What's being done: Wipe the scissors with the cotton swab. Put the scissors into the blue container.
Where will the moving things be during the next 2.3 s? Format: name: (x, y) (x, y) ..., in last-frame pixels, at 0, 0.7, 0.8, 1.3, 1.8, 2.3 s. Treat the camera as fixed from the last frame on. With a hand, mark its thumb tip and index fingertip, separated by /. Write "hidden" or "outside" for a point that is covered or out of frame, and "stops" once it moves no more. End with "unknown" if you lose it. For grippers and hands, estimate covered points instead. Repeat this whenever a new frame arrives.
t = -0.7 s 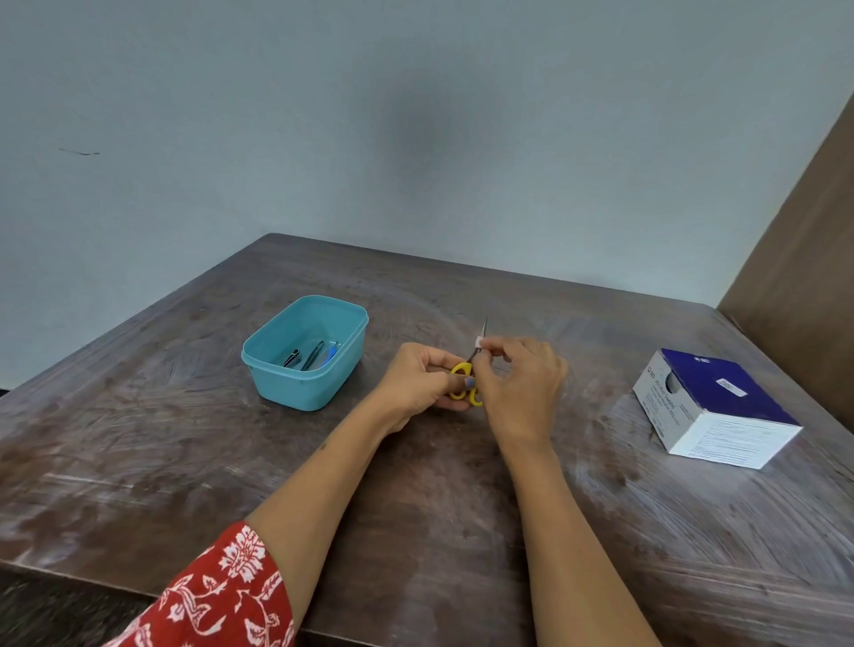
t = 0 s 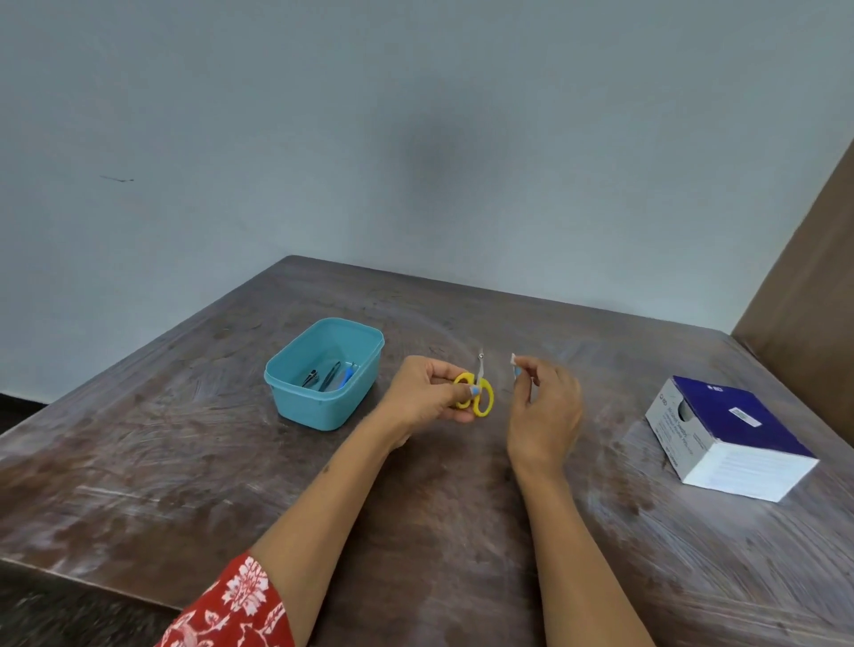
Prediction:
small white cotton swab: (514, 363) (500, 366) (498, 365) (522, 370) outside outside
left hand: (476, 395)/(477, 389) (332, 368)/(323, 354) (335, 367)/(324, 351) (439, 335)/(447, 327) outside outside
right hand: (526, 373)/(516, 360) (511, 376)/(500, 361) (510, 376)/(499, 362) (533, 376)/(528, 366) outside outside

